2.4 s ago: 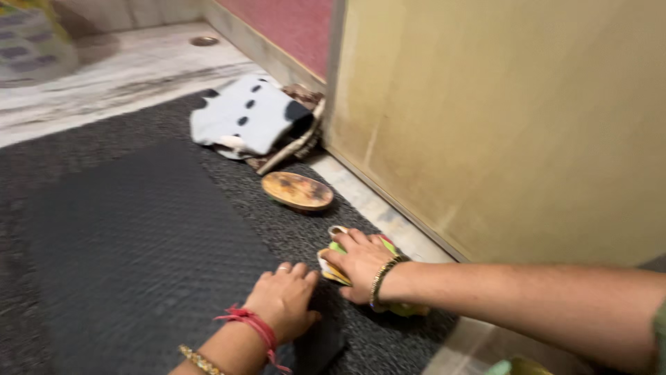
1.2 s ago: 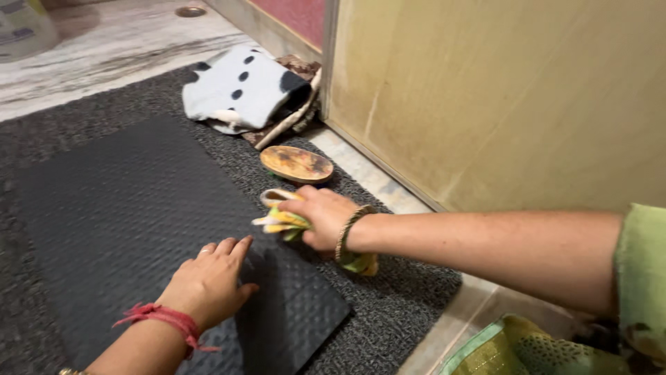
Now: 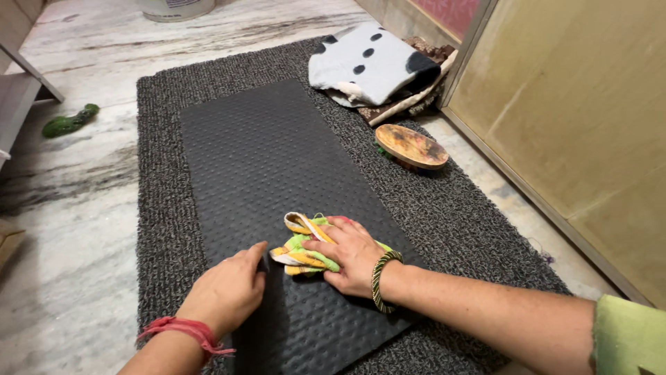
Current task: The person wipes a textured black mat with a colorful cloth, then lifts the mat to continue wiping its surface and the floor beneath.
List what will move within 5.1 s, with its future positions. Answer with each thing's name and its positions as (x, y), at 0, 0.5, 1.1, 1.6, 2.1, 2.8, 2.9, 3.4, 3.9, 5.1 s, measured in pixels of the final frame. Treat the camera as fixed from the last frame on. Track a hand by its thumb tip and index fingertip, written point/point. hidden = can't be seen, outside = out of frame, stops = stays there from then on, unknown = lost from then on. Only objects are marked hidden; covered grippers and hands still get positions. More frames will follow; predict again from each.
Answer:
green, yellow and pink cloth: (314, 248) (309, 251) (295, 268) (286, 299) (295, 328) (324, 308) (330, 303) (294, 352) outside (392, 261)
left hand: (256, 273)/(260, 245) (243, 315)/(251, 274) (253, 306)/(252, 262) (256, 331)/(246, 273) outside/(256, 310) outside/(269, 315) outside/(263, 325) (234, 345)/(216, 310) (247, 332)/(228, 307) (361, 315)/(353, 263)
right hand: (329, 274)/(304, 243) (324, 277)/(299, 248) (310, 295)/(283, 268) (286, 335)/(260, 307) outside/(246, 372) (352, 335)/(321, 310) (357, 335)/(325, 305) outside/(279, 354) outside (412, 295)/(398, 257)

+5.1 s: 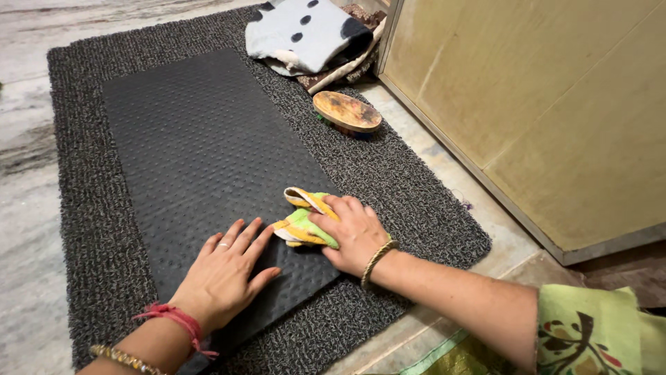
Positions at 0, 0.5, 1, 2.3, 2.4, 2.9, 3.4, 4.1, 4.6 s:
green, yellow and pink cloth: (307, 220) (258, 274) (265, 285) (261, 253) (255, 266) (203, 293) (227, 267) (140, 229) (198, 226)
left hand: (275, 271)/(269, 225) (209, 272)/(204, 230) (229, 260)/(226, 225) (228, 250)/(222, 215) (222, 250)/(211, 219) (186, 246)/(172, 212) (253, 288)/(249, 236) (157, 227)/(133, 204) (222, 237)/(215, 208)
right hand: (326, 250)/(311, 215) (266, 312)/(243, 273) (268, 316)/(236, 288) (261, 284)/(240, 246) (247, 298)/(233, 266) (222, 316)/(193, 276) (256, 235)/(248, 220) (240, 253)/(235, 216) (246, 243)/(246, 211)

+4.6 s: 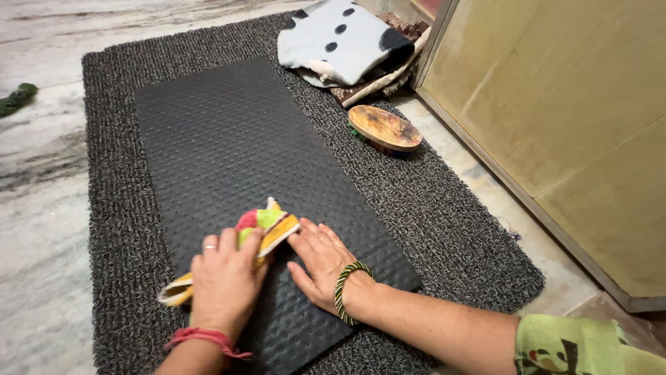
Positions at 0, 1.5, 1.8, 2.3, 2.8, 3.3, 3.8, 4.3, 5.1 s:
green, yellow and pink cloth: (241, 246) (247, 215) (273, 245) (267, 286) (263, 273) (281, 238) (328, 201) (316, 234) (280, 248)
left hand: (266, 259)/(259, 227) (262, 231)/(258, 204) (291, 262)/(294, 231) (272, 303)/(268, 231) (244, 273)/(235, 229) (258, 242)/(246, 207) (268, 261)/(251, 217) (262, 259)/(252, 220) (251, 231)/(239, 201)
right hand: (290, 266)/(291, 232) (295, 250)/(302, 202) (308, 243)/(306, 202) (279, 263)/(262, 224) (266, 305)/(246, 255) (290, 262)/(278, 224) (331, 220)/(334, 187) (324, 257)/(320, 223) (268, 278)/(255, 247)

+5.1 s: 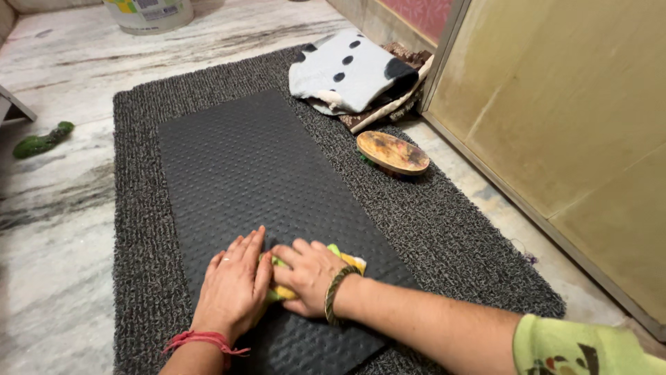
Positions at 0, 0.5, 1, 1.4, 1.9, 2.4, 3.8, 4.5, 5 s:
green, yellow and pink cloth: (297, 273) (274, 218) (272, 219) (266, 277) (248, 299) (231, 250) (229, 317) (246, 225) (267, 201)
left hand: (268, 257)/(257, 229) (270, 260)/(247, 223) (236, 260)/(222, 230) (228, 268)/(216, 235) (223, 272)/(211, 240) (206, 274)/(194, 248) (191, 298)/(198, 259) (237, 234)/(216, 217) (264, 238)/(247, 216)
right hand: (285, 303)/(273, 272) (282, 240)/(269, 208) (280, 237)/(270, 211) (277, 297)/(255, 267) (263, 313)/(231, 298) (239, 268)/(215, 249) (249, 339)/(213, 318) (256, 244)/(238, 216) (284, 218)/(270, 194)

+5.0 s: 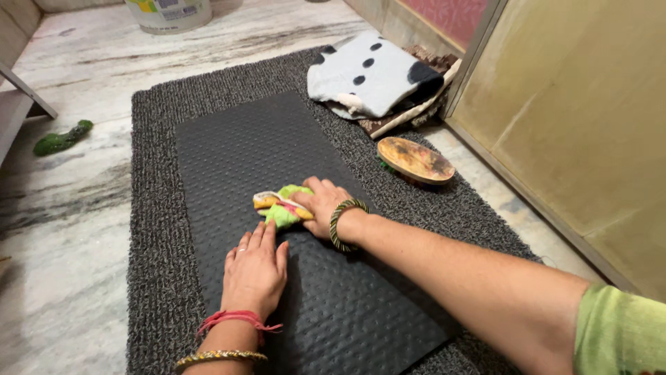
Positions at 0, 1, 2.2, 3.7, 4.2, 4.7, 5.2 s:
green, yellow and pink cloth: (288, 206) (329, 236) (316, 205) (248, 225) (235, 230) (249, 278) (284, 277)
left hand: (285, 244)/(268, 221) (323, 264)/(308, 242) (308, 269)/(277, 228) (243, 263)/(215, 237) (221, 262)/(198, 235) (235, 285)/(222, 276) (279, 276)/(263, 268)
right hand: (304, 224)/(291, 199) (347, 256)/(335, 226) (335, 224)/(325, 200) (263, 234)/(246, 212) (246, 249)/(225, 226) (253, 311)/(251, 288) (291, 295)/(278, 273)

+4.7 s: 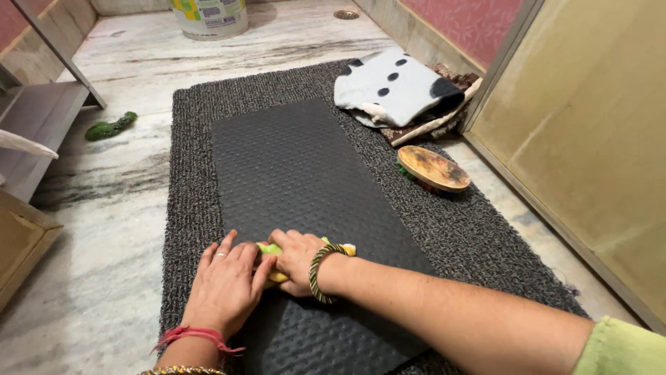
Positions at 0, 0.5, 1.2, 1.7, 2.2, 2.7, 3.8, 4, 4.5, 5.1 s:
green, yellow and pink cloth: (279, 258) (310, 260) (291, 205) (308, 225) (341, 290) (335, 219) (376, 260) (347, 258) (297, 273) (273, 222)
black textured rubber mat: (310, 224) (310, 224) (310, 224) (310, 224) (310, 224) (310, 224) (335, 267) (343, 273) (331, 253) (331, 253)
left hand: (269, 261)/(256, 253) (310, 255)/(293, 249) (298, 236)/(266, 205) (308, 234)/(281, 210) (323, 245)/(300, 211) (304, 249)/(269, 218) (302, 275)/(251, 270) (293, 266)/(260, 267) (266, 250)/(254, 236) (271, 245)/(244, 221)
right hand: (281, 288)/(280, 268) (316, 277)/(305, 256) (299, 216)/(287, 194) (318, 243)/(306, 220) (368, 304)/(337, 279) (359, 232)/(345, 208) (394, 272)/(380, 239) (372, 267)/(362, 241) (292, 311)/(272, 285) (275, 238)/(251, 227)

